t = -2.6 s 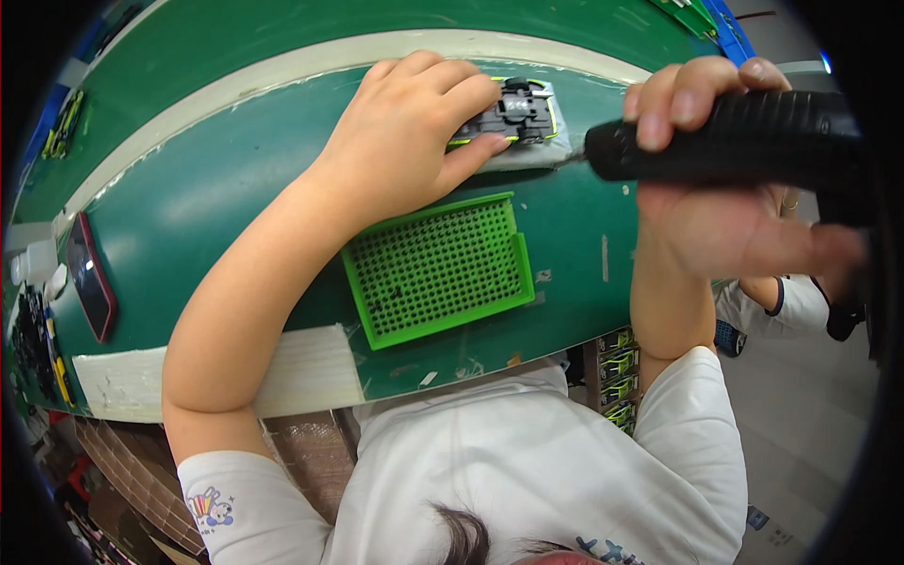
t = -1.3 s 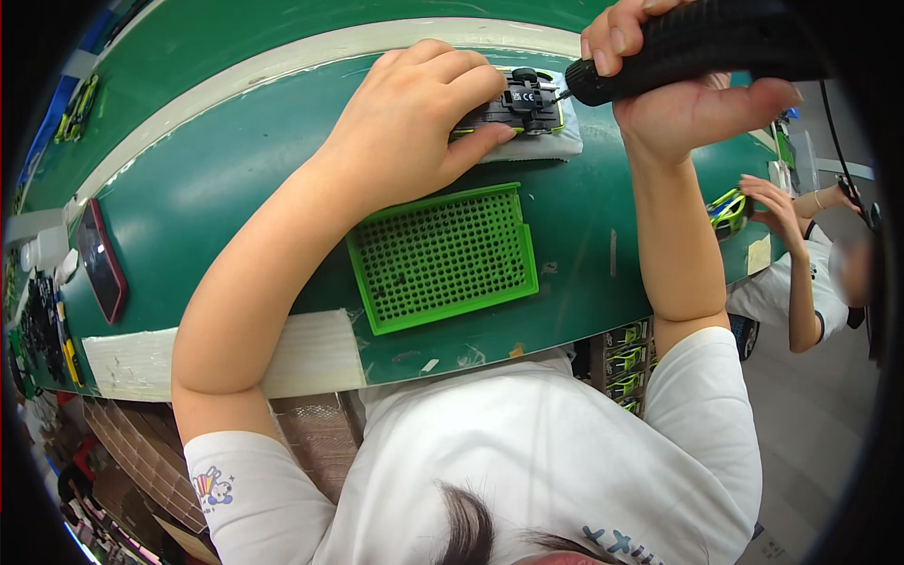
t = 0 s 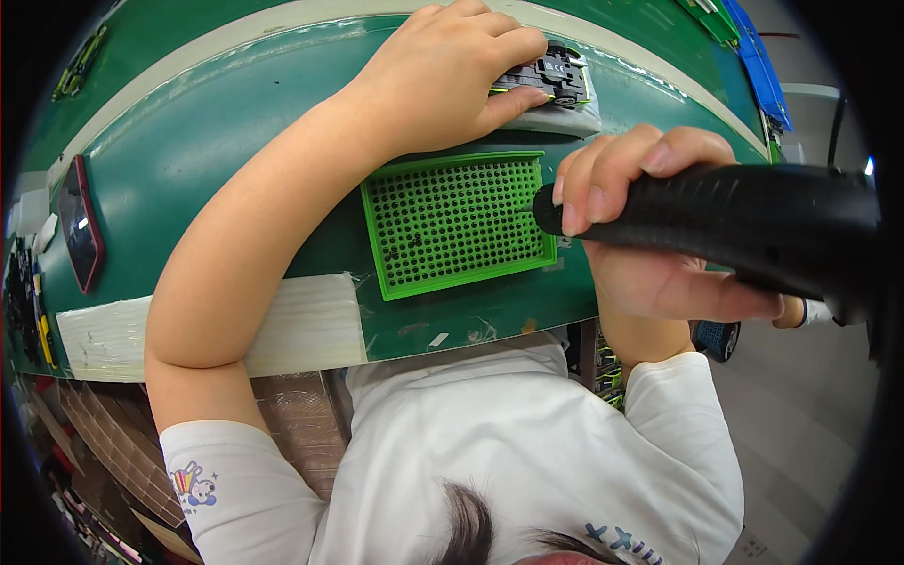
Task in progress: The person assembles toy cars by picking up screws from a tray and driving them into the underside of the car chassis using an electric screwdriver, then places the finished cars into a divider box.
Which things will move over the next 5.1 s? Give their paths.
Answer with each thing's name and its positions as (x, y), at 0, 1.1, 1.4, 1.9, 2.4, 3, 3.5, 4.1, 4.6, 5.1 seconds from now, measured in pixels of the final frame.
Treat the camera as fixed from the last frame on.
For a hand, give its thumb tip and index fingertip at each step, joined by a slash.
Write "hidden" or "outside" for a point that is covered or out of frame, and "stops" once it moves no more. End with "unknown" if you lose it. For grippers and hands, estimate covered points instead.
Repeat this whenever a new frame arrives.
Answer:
black electric screwdriver: (713, 219) outside outside outside outside hidden hidden hidden (834, 326) (792, 98)
black and lime toy car: (525, 76) (525, 76) (525, 76) (525, 76) (525, 76) (150, 234) (233, 41) (267, 550) (157, 542) (237, 376)
left hand: (534, 101)/(528, 60) (461, 117)/(440, 37) (455, 121)/(435, 37) (454, 120)/(436, 38) (440, 117)/(427, 46) (178, 230)/(138, 177) (245, 60)/(215, 42) (201, 507)/(175, 399) (99, 461)/(86, 393) (216, 356)/(206, 384)

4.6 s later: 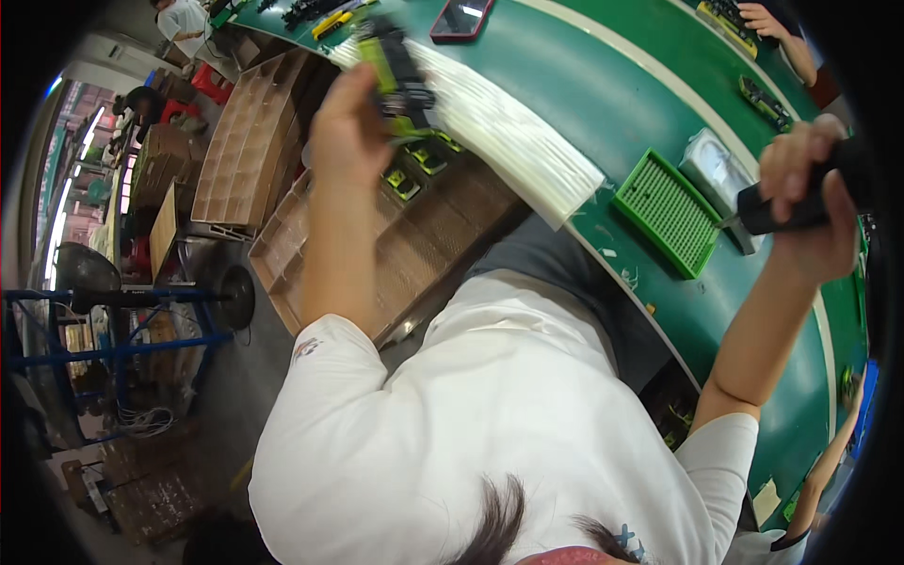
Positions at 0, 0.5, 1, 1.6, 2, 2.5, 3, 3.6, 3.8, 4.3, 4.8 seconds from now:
black electric screwdriver: (805, 195) (849, 240) hidden hidden (843, 271) (839, 284) (783, 215) (779, 202) (784, 209) (785, 203) (833, 206)
black and lime toy car: (395, 78) (382, 217) (413, 212) hidden hidden hidden hidden hidden hidden hidden hidden
black and lime toy car: (764, 103) (764, 103) (764, 103) (767, 112) (757, 180) (739, 186) (733, 178) stops
left hand: (357, 64)/(392, 55) (382, 195)/(350, 201) outside (741, 121)/(742, 95) (702, 186)/(722, 165) (711, 209)/(730, 184) (717, 196)/(732, 183) (712, 197)/(733, 182) (711, 198)/(733, 184) (721, 199)/(732, 186) (713, 197)/(727, 183)

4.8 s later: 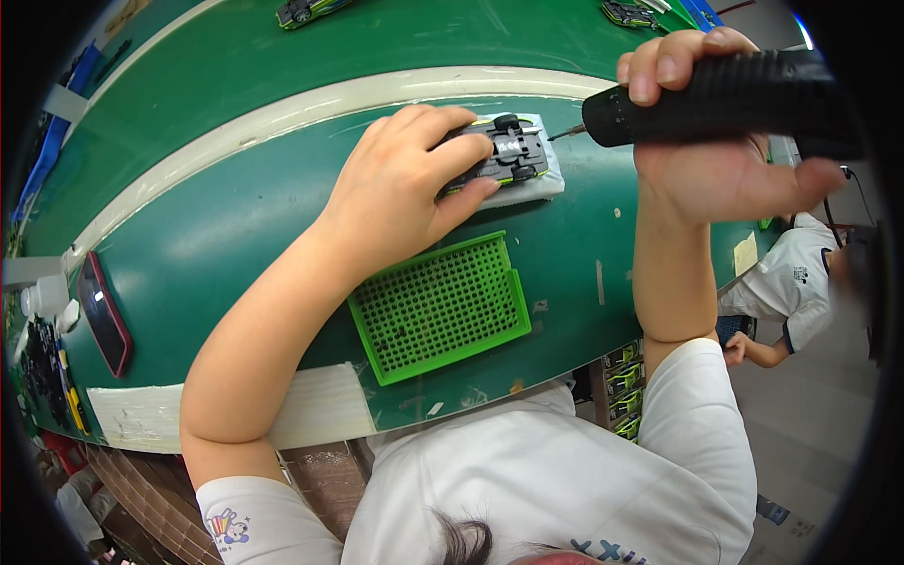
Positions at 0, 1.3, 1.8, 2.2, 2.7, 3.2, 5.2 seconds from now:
black electric screwdriver: (720, 102) (671, 76) (711, 79) (735, 108) (472, 113) (462, 125) (666, 76)
left hand: (477, 182)/(480, 148) (467, 178)/(467, 158) (457, 182)/(464, 158) (483, 205)/(477, 147) (455, 199)/(482, 164) (459, 197)/(484, 170) (457, 193)/(485, 162)
right hand: (834, 260)/(723, 47) (776, 100)/(622, 19) (725, 72)/(618, 16) (700, 83)/(660, 42) (525, 179)/(522, 127) (523, 175)/(515, 127) (784, 129)/(595, 48)

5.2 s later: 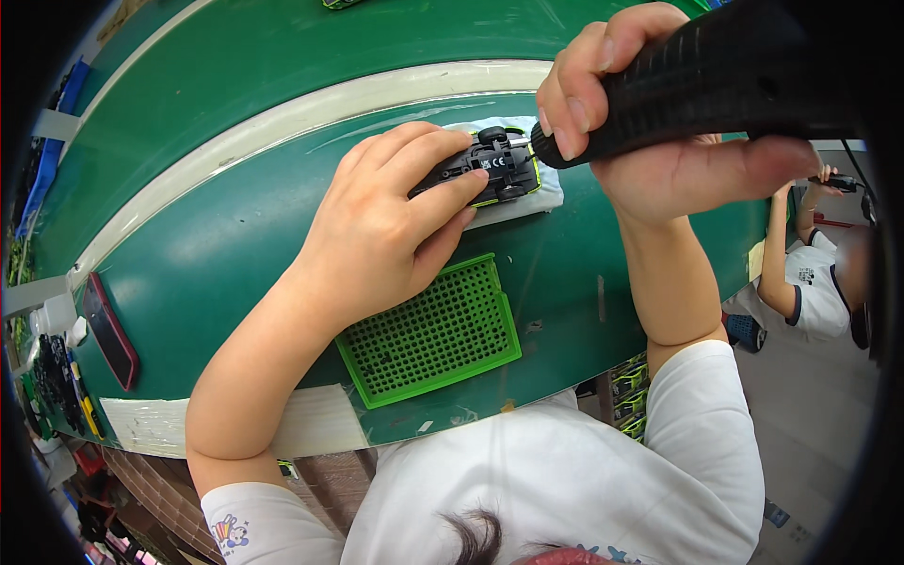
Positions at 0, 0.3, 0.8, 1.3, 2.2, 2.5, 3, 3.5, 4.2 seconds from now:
black electric screwdriver: (692, 85) (695, 77) (691, 283) (635, 254) (653, 240) (657, 238) (424, 49) (436, 36) hidden
black and lime toy car: (477, 171) (477, 171) (477, 171) (477, 171) (477, 171) (477, 171) (477, 171) (477, 171) (306, 235)
left hand: (449, 208)/(478, 174) (449, 202)/(475, 173) (457, 185)/(483, 162) (464, 189)/(482, 164) (391, 195)/(345, 112) (414, 234)/(361, 127) (416, 225)/(378, 137) (414, 231)/(379, 150) (266, 248)/(214, 166)
right hand: (830, 169)/(602, 44) (794, 192)/(617, 58) (774, 409)/(642, 261) (759, 388)/(549, 222) (731, 382)/(484, 180) (784, 402)/(563, 189) unknown

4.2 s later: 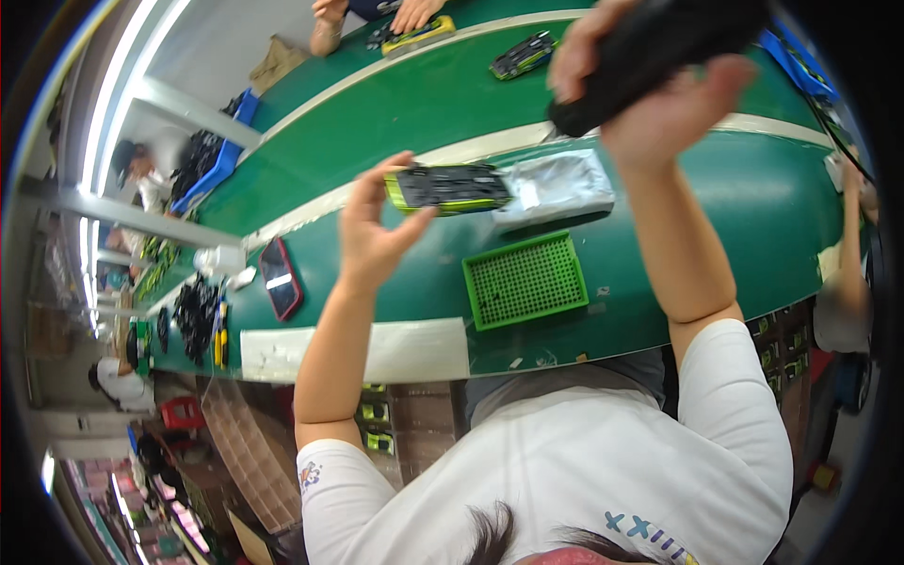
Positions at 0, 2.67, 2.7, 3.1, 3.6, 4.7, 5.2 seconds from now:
black electric screwdriver: (650, 54) (766, 53) (766, 52) (752, 40) (706, 59) outside outside
black and lime toy car: (524, 55) (524, 55) (524, 55) (540, 59) (514, 166) (520, 188) (527, 185)
left hand: (427, 211)/(403, 168) (444, 101)/(434, 94) (480, 86)/(468, 77) (551, 71)/(531, 52) (517, 187)/(508, 145) (511, 190)/(512, 180) (515, 193)/(516, 181)

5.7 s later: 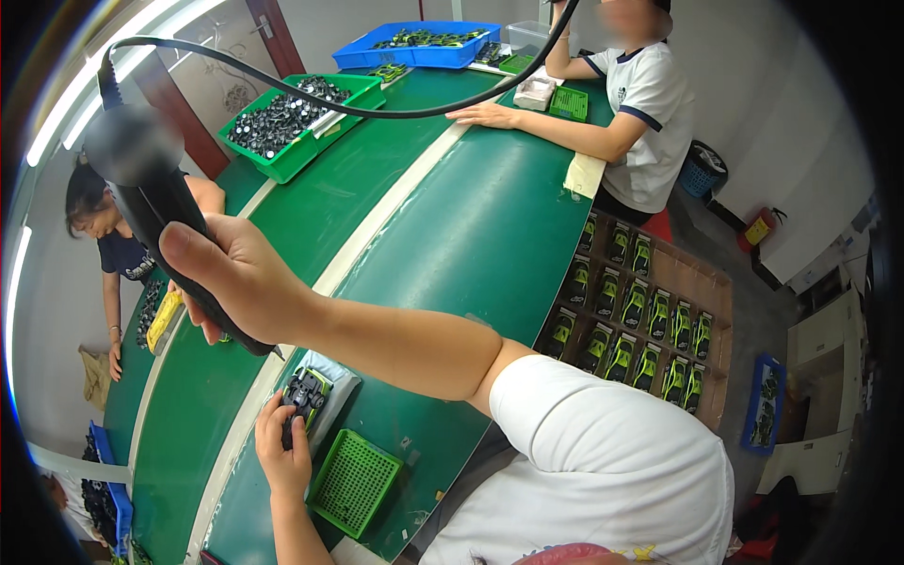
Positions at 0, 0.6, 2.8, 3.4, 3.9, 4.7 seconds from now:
black electric screwdriver: (177, 233) (170, 237) (371, 263) (332, 461) (338, 451) (336, 434)
left hand: (294, 421)/(289, 411) (294, 416)/(288, 407) (307, 411)/(292, 399) (312, 411)/(293, 396) (312, 413)/(293, 397) (312, 406)/(293, 391)
right hand: (169, 226)/(182, 283) (160, 236)/(170, 280) (486, 189)/(341, 266) (430, 516)/(298, 480) (433, 481)/(299, 470) (432, 462)/(309, 448)

